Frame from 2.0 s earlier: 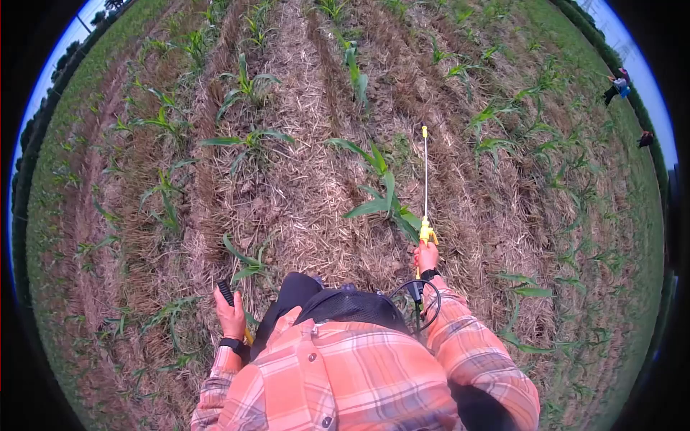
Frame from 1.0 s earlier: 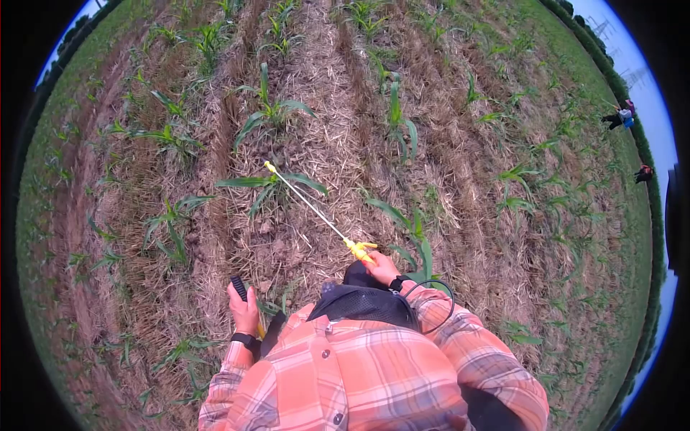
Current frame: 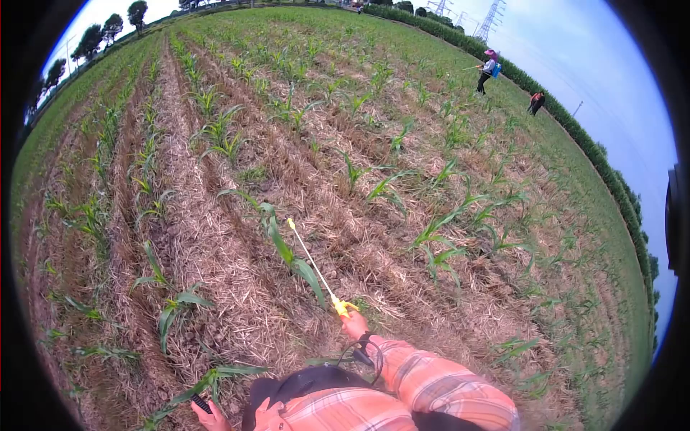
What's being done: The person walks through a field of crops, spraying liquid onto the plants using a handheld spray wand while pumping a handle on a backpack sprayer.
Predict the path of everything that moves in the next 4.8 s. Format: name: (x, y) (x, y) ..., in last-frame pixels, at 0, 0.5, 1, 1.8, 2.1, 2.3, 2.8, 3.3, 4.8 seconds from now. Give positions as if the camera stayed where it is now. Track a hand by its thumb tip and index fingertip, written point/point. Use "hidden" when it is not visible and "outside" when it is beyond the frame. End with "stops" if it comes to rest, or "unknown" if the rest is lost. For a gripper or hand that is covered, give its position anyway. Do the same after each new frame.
yellow spray wand: (322, 280) (277, 262) (195, 262) (252, 202) (272, 185) (271, 173) (210, 170) (170, 169) (200, 124)
yellow pump handle with black grip: (205, 407) (165, 345) (146, 319) (147, 250) (148, 240) (146, 234) (128, 213) (121, 200) (129, 148)
left hand: (211, 400)/(192, 397) (172, 340)/(159, 335) (152, 314)/(142, 311) (151, 246)/(143, 242) (151, 236)/(144, 233) (149, 230)/(141, 228) (131, 209)/(127, 209) (124, 196)/(119, 197) (132, 147)/(128, 147)
right hand: (341, 315)/(343, 318) (295, 297)/(301, 305) (228, 286)/(236, 288) (269, 225)/(272, 230) (283, 205)/(284, 210) (279, 194)/(280, 199) (222, 182)/(229, 183) (188, 172)/(196, 168) (205, 132)/(212, 131)

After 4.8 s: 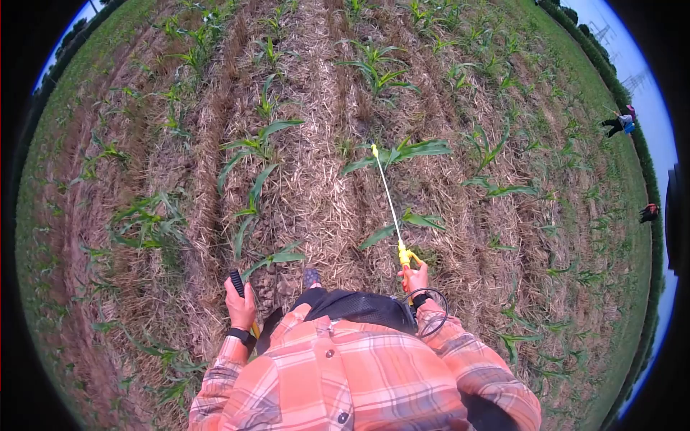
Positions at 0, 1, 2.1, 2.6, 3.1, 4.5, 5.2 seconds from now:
yellow spray wand: (395, 218) (320, 151) (362, 92) (294, 67) (328, 47) (308, 11) (320, 6)
yellow pump handle with black grip: (240, 290) (208, 213) (235, 99) (223, 82) (243, 53) (259, 16) outside
left hand: (246, 285)/(234, 275) (215, 206)/(204, 201) (241, 96)/(234, 93) (229, 79)/(222, 76) (247, 51)/(240, 49) (261, 15)/(261, 12) outside
right hand: (405, 265)/(416, 260) (346, 187)/(356, 180) (372, 117)/(383, 119) (323, 84)/(333, 79) (344, 62)/(351, 63) (325, 15)/(333, 16) (333, 12)/(339, 14)

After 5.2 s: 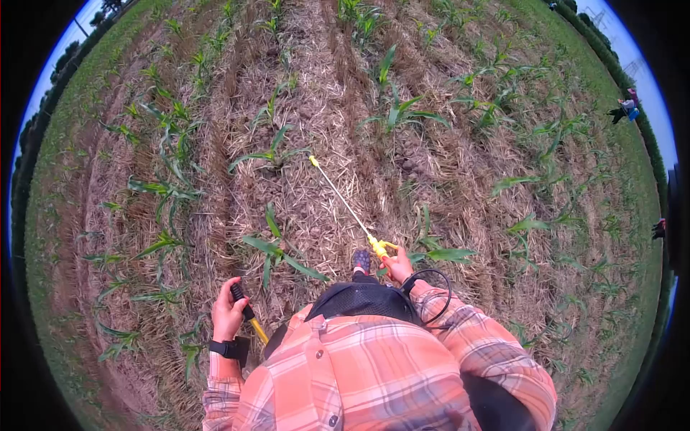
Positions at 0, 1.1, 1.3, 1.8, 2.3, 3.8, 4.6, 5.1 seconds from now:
yellow spray wand: (355, 217) (385, 147) (357, 127) (312, 113) (382, 75) (299, 39) (368, 14) (372, 5)
yellow pump handle with black grip: (246, 309) (258, 171) (255, 170) (235, 117) (278, 84) (252, 17) (281, 7) (278, 0)
left hand: (244, 302)/(238, 280) (257, 167)/(259, 147) (257, 163)/(256, 148) (234, 113)/(231, 101) (278, 81)/(277, 72) (252, 16)/(247, 13) (283, 7)/(278, 3) (281, 1)/outside
right hand: (384, 257)/(393, 246) (400, 176)/(411, 175) (378, 154)/(389, 153) (347, 130)/(352, 125) (395, 92)/(401, 95) (327, 42)/(331, 41) (373, 21)/(379, 24) (372, 11)/(377, 14)

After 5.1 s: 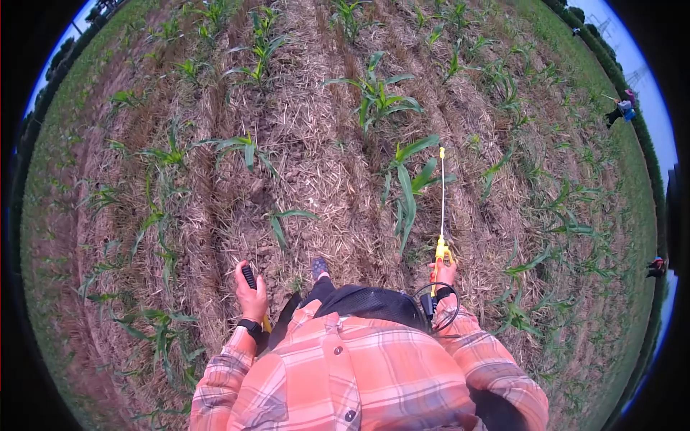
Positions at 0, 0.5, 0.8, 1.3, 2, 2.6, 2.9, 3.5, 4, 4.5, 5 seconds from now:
yellow spray wand: (442, 221) (340, 184) (294, 183) (353, 131) (423, 102) (321, 65) (290, 65) (359, 42) (392, 32) (336, 16) (291, 10)
yellow pump handle with black grip: (253, 286) (221, 242) (215, 230) (238, 155) (253, 108) (234, 77) (233, 64) (268, 18) (271, 15) (258, 6) (256, 0)
left hand: (258, 278)/(244, 263) (226, 237)/(213, 223) (220, 222)/(207, 209) (244, 150)/(232, 136) (260, 107)/(249, 93) (239, 75)/(232, 67) (238, 63)/(231, 55) (271, 19)/(268, 11) (274, 15)/(270, 9) (261, 6)/(257, 2) (258, 1)/outside
right hand: (440, 257)/(446, 259) (364, 220)/(376, 213) (338, 210)/(347, 194) (377, 160)/(388, 155) (421, 123)/(428, 128) (339, 80)/(347, 81) (320, 75)/(325, 73) (370, 54)/(378, 58) (390, 42)/(396, 47) (344, 21)/(351, 24) (314, 9)/(319, 10)

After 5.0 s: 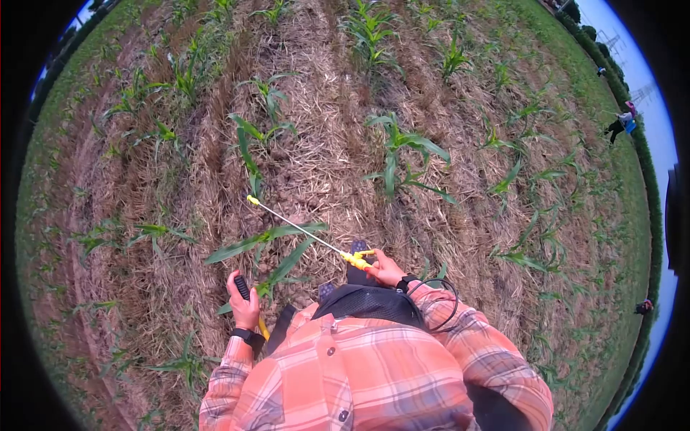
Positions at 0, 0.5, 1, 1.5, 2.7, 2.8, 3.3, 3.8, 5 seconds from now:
yellow spray wand: (317, 239) (377, 175) (450, 153) (409, 110) (371, 53) (381, 50) (405, 33) (351, 19) (377, 5)
yellow pump handle with black grip: (247, 296) (268, 213) (283, 162) (270, 109) (274, 33) (277, 29) (274, 21) (257, 14) outside
left hand: (251, 289)/(237, 272) (273, 207)/(261, 185) (286, 159)/(276, 137) (275, 106)/(266, 92) (276, 34)/(270, 25) (280, 30)/(274, 21) (277, 21)/(271, 15) (260, 14)/(255, 10) outside
right hand: (367, 269)/(373, 248) (403, 209)/(412, 202) (451, 182)/(455, 184) (420, 135)/(425, 137) (386, 66)/(392, 69) (393, 63)/(400, 67) (405, 45)/(408, 49) (359, 25)/(364, 29) (380, 10)/(385, 14)

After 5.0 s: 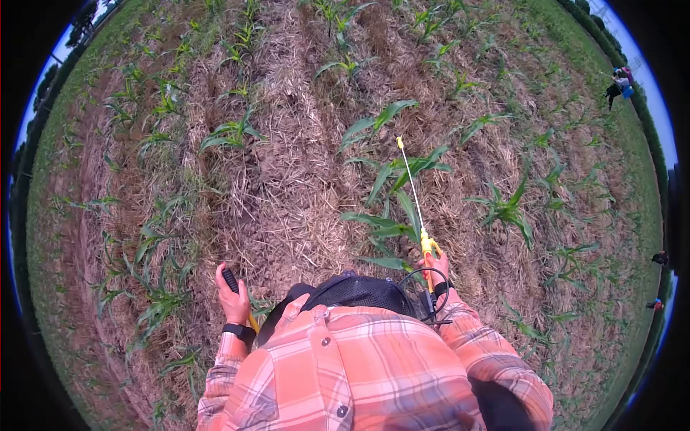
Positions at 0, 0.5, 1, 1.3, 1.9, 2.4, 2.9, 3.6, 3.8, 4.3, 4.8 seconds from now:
yellow spray wand: (419, 214) (433, 164) (321, 141) (275, 137) (343, 89) (385, 66) (315, 57) (271, 48) (299, 35) (347, 13) outside
yellow pump handle with black grip: (236, 290) (220, 230) (197, 198) (194, 177) (211, 112) (211, 94) (198, 84) (212, 42) (223, 29) (231, 15) (220, 13)
left hand: (238, 280)/(221, 264) (223, 222)/(211, 205) (202, 193)/(191, 178) (198, 172)/(187, 158) (215, 109)/(207, 96) (214, 92)/(207, 81) (202, 82)/(195, 74) (215, 42)/(209, 34) (224, 29)/(220, 22) (233, 16)/(229, 9) (222, 13)/(219, 8)
right hand: (427, 253)/(434, 249) (428, 199)/(431, 200) (339, 173)/(351, 170) (311, 158)/(321, 150) (358, 110)/(366, 110) (382, 84)/(385, 88) (325, 71)/(330, 72) (297, 50)/(303, 50) (317, 39)/(326, 40) (349, 22)/(355, 24) (328, 5)/(329, 8)

